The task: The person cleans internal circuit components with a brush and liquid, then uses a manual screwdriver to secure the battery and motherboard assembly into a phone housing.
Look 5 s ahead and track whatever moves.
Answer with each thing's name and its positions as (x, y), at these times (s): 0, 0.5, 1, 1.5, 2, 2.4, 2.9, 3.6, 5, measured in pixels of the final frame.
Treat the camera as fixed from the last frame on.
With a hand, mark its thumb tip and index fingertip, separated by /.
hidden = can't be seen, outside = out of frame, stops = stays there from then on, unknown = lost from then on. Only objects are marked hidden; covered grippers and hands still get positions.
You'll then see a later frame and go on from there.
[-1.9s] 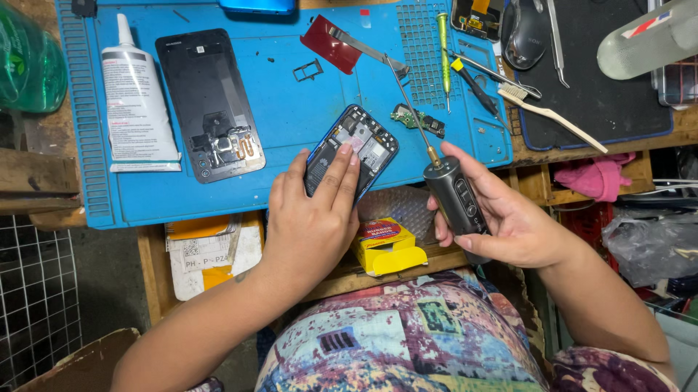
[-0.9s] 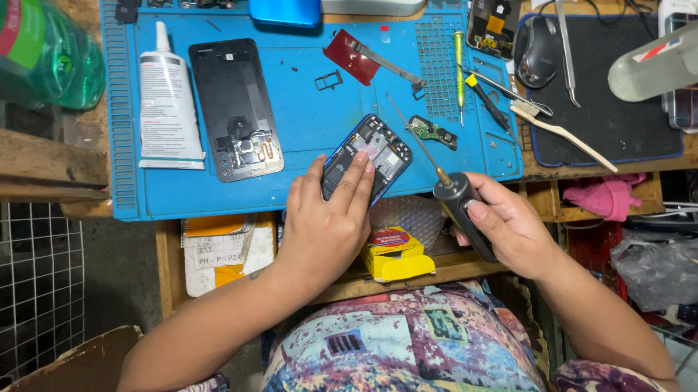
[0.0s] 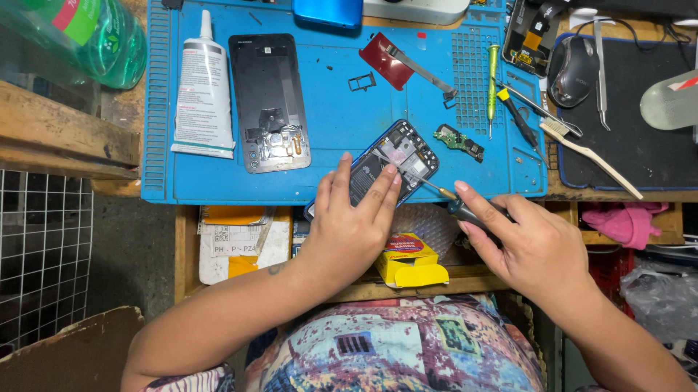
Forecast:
dark gray electric rotary tool with long metal rod: (465, 209) (465, 205) (465, 206) (465, 205) (469, 202) (464, 205) (466, 202) (463, 205) (473, 195)
right hand: (464, 228)/(459, 188) (465, 229)/(455, 187) (464, 228)/(457, 186) (466, 226)/(458, 185) (470, 223)/(465, 181) (463, 225)/(458, 184) (465, 224)/(462, 182) (461, 225)/(459, 183) (470, 217)/(471, 174)

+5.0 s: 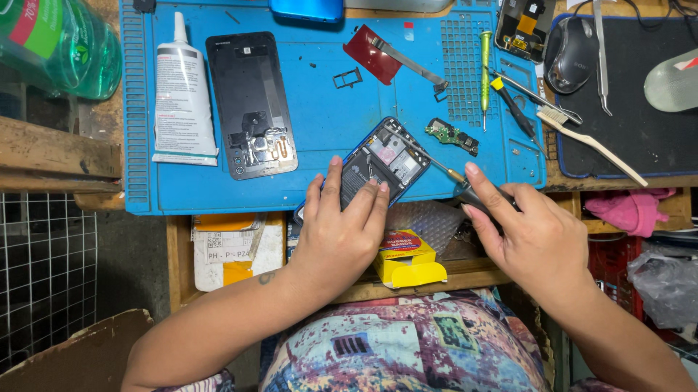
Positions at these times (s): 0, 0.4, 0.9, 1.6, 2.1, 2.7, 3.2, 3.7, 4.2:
open blue phone housing with battery: hidden hidden (374, 169) (373, 169) (380, 185) (386, 199) (389, 177) (383, 177) (386, 172)
dark gray electric rotary tool with long metal rod: (470, 192) (468, 193) (467, 195) (467, 195) (472, 202) (468, 200) (488, 199) (482, 207) (481, 208)
right hand: (467, 213)/(467, 169) (468, 215)/(467, 171) (466, 216)/(465, 173) (466, 215)/(465, 174) (472, 224)/(471, 178) (467, 219)/(470, 176) (485, 214)/(496, 169) (479, 225)/(485, 180) (478, 228)/(487, 184)

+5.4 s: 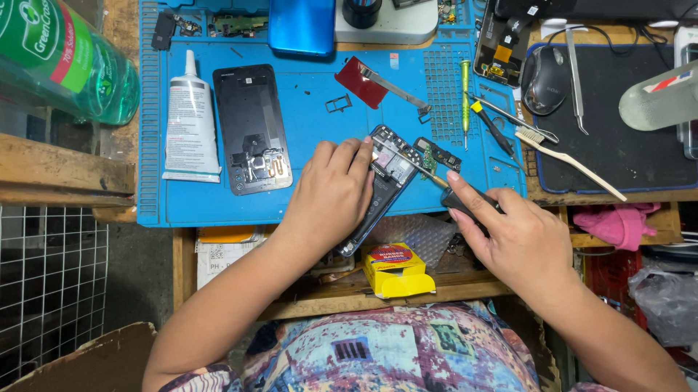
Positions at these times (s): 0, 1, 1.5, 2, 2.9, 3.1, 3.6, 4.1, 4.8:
dark gray electric rotary tool with long metal rod: (458, 197) (458, 195) (458, 195) (459, 193) (461, 191) (462, 190) (475, 197) (480, 239) (421, 226)
left hand: (370, 176)/(368, 139) (371, 175)/(367, 135) (371, 175)/(369, 135) (367, 177)/(371, 131) (367, 179)/(370, 132) (367, 178)/(371, 132) (375, 181)/(367, 123) (376, 222)/(352, 138) (370, 220)/(342, 187)
right hand: (454, 217)/(450, 178) (454, 214)/(450, 174) (455, 214)/(452, 173) (455, 210)/(452, 169) (456, 209)/(454, 166) (458, 207)/(455, 165) (473, 213)/(479, 168) (495, 242)/(472, 204) (393, 255)/(409, 214)

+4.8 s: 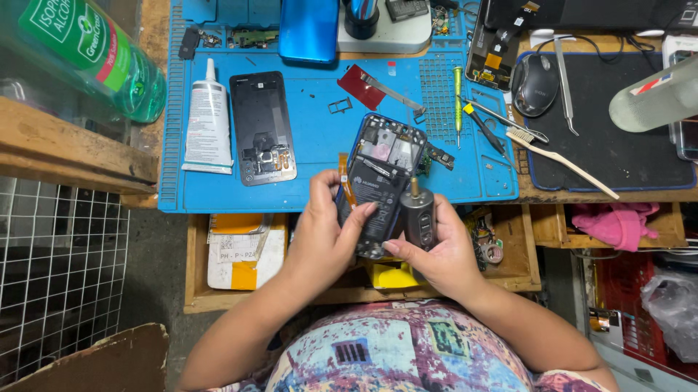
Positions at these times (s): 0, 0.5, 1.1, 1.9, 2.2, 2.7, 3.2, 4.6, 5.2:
open blue phone housing with battery: (377, 185) (386, 232) (339, 210) (335, 214) (335, 214) (335, 215) (336, 216) hidden (337, 216)
dark gray electric rotary tool with long metal rod: (418, 216) (436, 228) (410, 233) (388, 248) (387, 248) (386, 249) (387, 249) stops
left hand: (369, 209)/(343, 178) (325, 181)/(395, 157) (250, 201)/(315, 145) (307, 198)/(324, 148) stops
right hand: (391, 243)/(406, 205) (419, 261)/(415, 212) (416, 252)/(410, 208) (393, 265)/(382, 226) (393, 265)/(381, 226) (393, 264)/(382, 225) stops

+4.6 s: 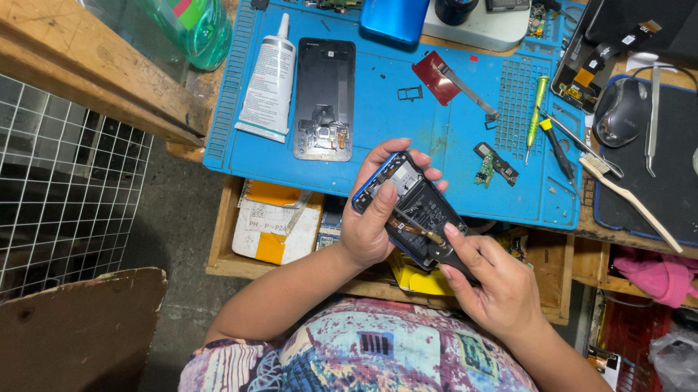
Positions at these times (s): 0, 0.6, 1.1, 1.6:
dark gray electric rotary tool with long metal rod: (446, 252) (445, 251) (468, 244) (470, 242)
right hand: (444, 268)/(448, 226) (443, 268)/(448, 227) (464, 260)/(474, 217) (465, 259)/(476, 216)

